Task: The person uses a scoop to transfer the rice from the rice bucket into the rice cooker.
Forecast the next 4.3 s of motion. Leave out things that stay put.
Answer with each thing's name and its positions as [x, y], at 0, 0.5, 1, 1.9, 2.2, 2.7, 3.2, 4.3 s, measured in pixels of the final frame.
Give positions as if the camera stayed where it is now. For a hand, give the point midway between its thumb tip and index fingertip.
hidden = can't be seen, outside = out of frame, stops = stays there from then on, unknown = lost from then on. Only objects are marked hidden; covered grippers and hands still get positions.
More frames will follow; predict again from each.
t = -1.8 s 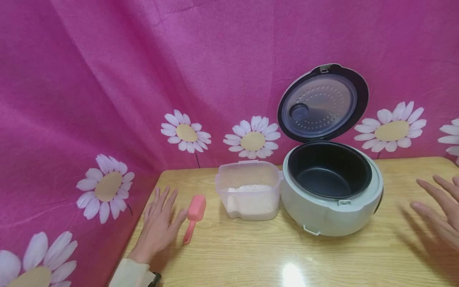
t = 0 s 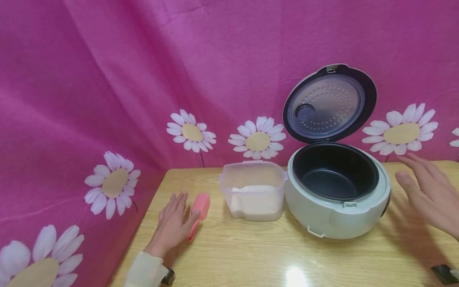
left hand: [197, 199] [196, 202] [196, 202] [201, 205] [200, 209] [202, 216] [201, 219] [198, 214]
right hand: [394, 163] [382, 166] [378, 168] [379, 177] [380, 177] [380, 178] [379, 177] [376, 177]

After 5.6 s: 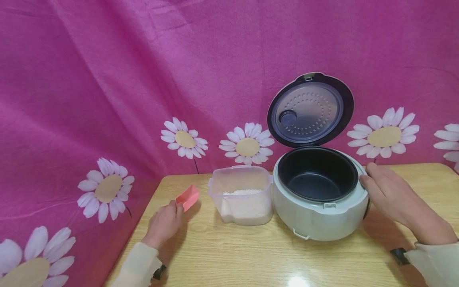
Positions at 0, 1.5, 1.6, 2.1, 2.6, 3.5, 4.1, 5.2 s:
pink plastic scoop: [186, 199] [200, 170] [203, 171] [219, 174] [230, 184] [235, 190] [240, 190] [243, 191]
left hand: [184, 206] [192, 177] [194, 177] [208, 178] [220, 182] [231, 187] [237, 189] [239, 189]

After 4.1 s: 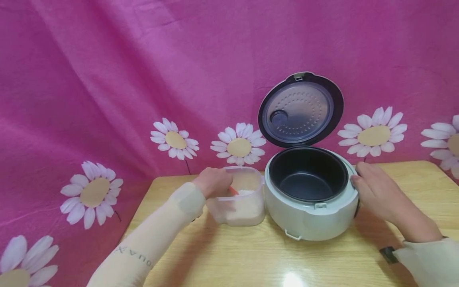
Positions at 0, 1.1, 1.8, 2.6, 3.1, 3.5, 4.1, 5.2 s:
pink plastic scoop: [232, 191] [235, 192] [235, 192] [236, 193] [236, 193] [236, 193] [239, 193] [244, 200]
left hand: [229, 190] [231, 190] [232, 191] [231, 190] [232, 191] [231, 191] [233, 190] [238, 190]

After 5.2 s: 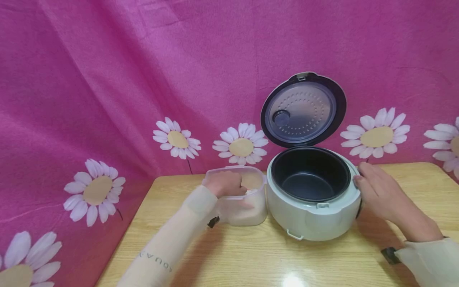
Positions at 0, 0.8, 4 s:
pink plastic scoop: [246, 199] [247, 201] [242, 182]
left hand: [241, 189] [243, 190] [232, 178]

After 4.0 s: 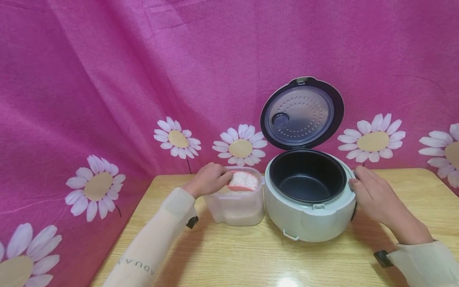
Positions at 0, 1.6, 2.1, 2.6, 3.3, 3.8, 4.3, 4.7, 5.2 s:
pink plastic scoop: [240, 183] [245, 169] [258, 165] [273, 165] [287, 164] [289, 170] [291, 174] [288, 166] [289, 164]
left hand: [231, 178] [233, 166] [245, 161] [258, 161] [272, 160] [278, 163] [279, 165] [276, 162] [277, 157]

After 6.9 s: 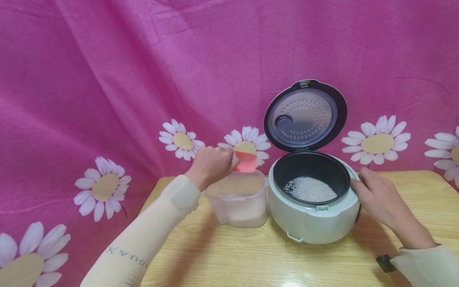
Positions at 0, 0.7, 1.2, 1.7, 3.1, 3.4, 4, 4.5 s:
pink plastic scoop: [243, 162] [236, 167] [235, 173] [234, 178] [231, 192] [233, 194] [233, 197] [233, 198]
left hand: [230, 159] [224, 164] [223, 170] [224, 175] [228, 185] [229, 187] [231, 190] [232, 190]

